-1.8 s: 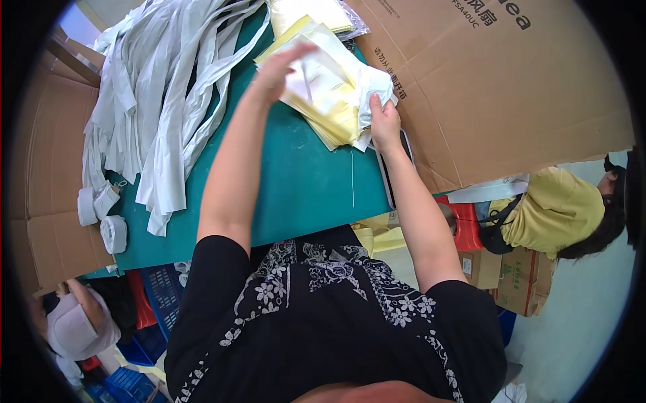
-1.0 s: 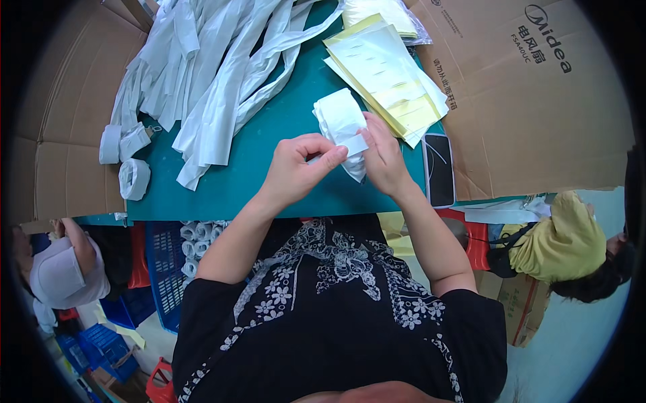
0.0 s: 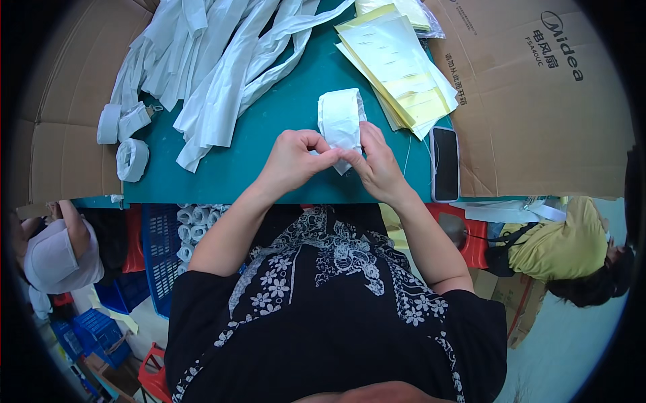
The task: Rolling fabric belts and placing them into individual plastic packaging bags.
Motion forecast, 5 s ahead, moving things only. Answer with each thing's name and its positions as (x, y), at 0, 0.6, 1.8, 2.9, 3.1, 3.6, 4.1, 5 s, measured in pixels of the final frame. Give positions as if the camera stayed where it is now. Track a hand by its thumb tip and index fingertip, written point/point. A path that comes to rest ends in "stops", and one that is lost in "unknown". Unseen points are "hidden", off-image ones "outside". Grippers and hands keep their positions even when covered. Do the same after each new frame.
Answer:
white wrapped fabric belt: (341, 121) (348, 122) (326, 105) (339, 101) (342, 114) (351, 171) (345, 164) (303, 176)
white sticker strip: (331, 153) (316, 143) (339, 117) (350, 134) (351, 149) (348, 178) (338, 162) hidden
left hand: (338, 153)/(327, 158) (330, 144)/(319, 141) (337, 171)/(344, 130) (339, 147)/(337, 131) (340, 155)/(346, 143) (328, 172)/(343, 168) (329, 176)/(335, 160) (297, 193)/(307, 133)
right hand: (347, 147)/(345, 133) (355, 140)/(347, 126) (353, 163)/(365, 136) (347, 152)/(350, 129) (353, 148)/(354, 129) (354, 168)/(346, 160) (343, 144)/(343, 158) (312, 155)/(304, 139)

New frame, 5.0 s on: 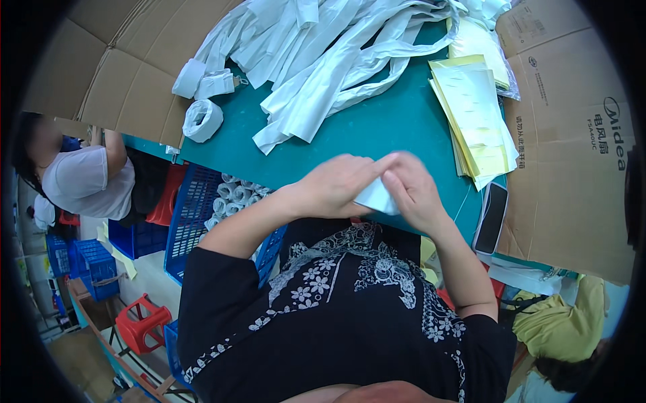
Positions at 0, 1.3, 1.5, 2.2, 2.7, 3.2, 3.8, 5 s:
white wrapped fabric belt: (378, 193) (230, 107) stops
white wrapped fabric belt: hidden (388, 108) (392, 112) (383, 119) (377, 123) (380, 129) (386, 125) (461, 80)
left hand: (366, 207)/(395, 157) (360, 137)/(358, 140) (344, 196)/(344, 198) (337, 184)/(338, 172) (333, 207)/(335, 207) (330, 219)/(335, 219) (320, 223)/(318, 229) (431, 125)/(431, 129)
right hand: (391, 178)/(386, 160) (396, 84)/(381, 86) (399, 87)/(387, 88) (395, 90)/(383, 89) (390, 98)/(379, 98) (377, 117)/(376, 114) (378, 128)/(374, 130) (500, 8)/(495, 15)

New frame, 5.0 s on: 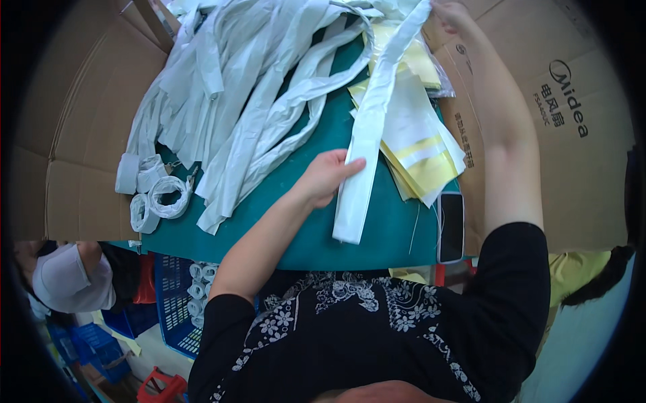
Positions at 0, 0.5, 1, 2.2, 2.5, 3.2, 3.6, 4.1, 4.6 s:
white wrapped fabric belt: (376, 101) (371, 137) (377, 143) (369, 190) (368, 210) (360, 209) (363, 214) (355, 227) (360, 235)
left hand: (354, 162)/(358, 163) (344, 181)/(344, 173) (361, 228)/(360, 221) (349, 232)/(348, 213) (355, 237)/(362, 225) (353, 202)/(358, 205) (356, 245)/(361, 231) (358, 230)/(356, 229) (360, 242)/(360, 237)
right hand: (400, 2)/(399, 11) (371, 172)/(361, 176) (366, 171)/(358, 171) (370, 205)/(359, 206) (371, 211)/(359, 210) (359, 216)/(350, 207) (365, 212)/(354, 200) (364, 224)/(355, 189) (366, 232)/(355, 200)

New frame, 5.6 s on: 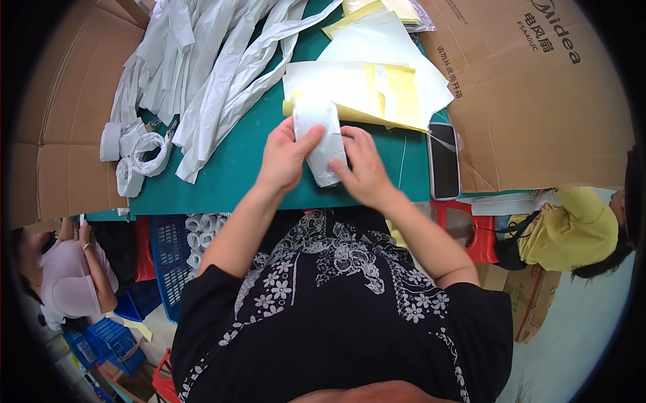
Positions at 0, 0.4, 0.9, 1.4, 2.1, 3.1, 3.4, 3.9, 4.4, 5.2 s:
white wrapped fabric belt: (320, 139) (340, 150) (497, 85) (498, 98) (430, 91) (340, 106) (334, 110) (342, 100) (304, 117) (283, 137)
white sticker strip: (382, 91) (382, 91) (410, 122) (398, 74) (389, 59) (308, 141) (303, 146) (300, 124) hidden hidden
yellow sheet of white stickers: (353, 93) (353, 93) (381, 110) (390, 58) (383, 61) stops
left hand: (322, 129)/(323, 117) (309, 116)/(327, 127) (361, 141)/(375, 131) (351, 53)/(364, 52) (376, 62)/(377, 60) (329, 140)/(303, 154) (324, 142)/(296, 152) (312, 133)/(299, 122) (315, 163)/(316, 138) (300, 188)/(291, 139)
right hand: (332, 163)/(337, 140) (349, 179)/(355, 148) (521, 104)/(510, 86) (518, 113)/(508, 98) (430, 95)/(428, 86) (335, 155)/(354, 121) (333, 146)/(343, 127) (332, 141)/(337, 120) (329, 153)/(320, 136) (318, 174)/(299, 160)

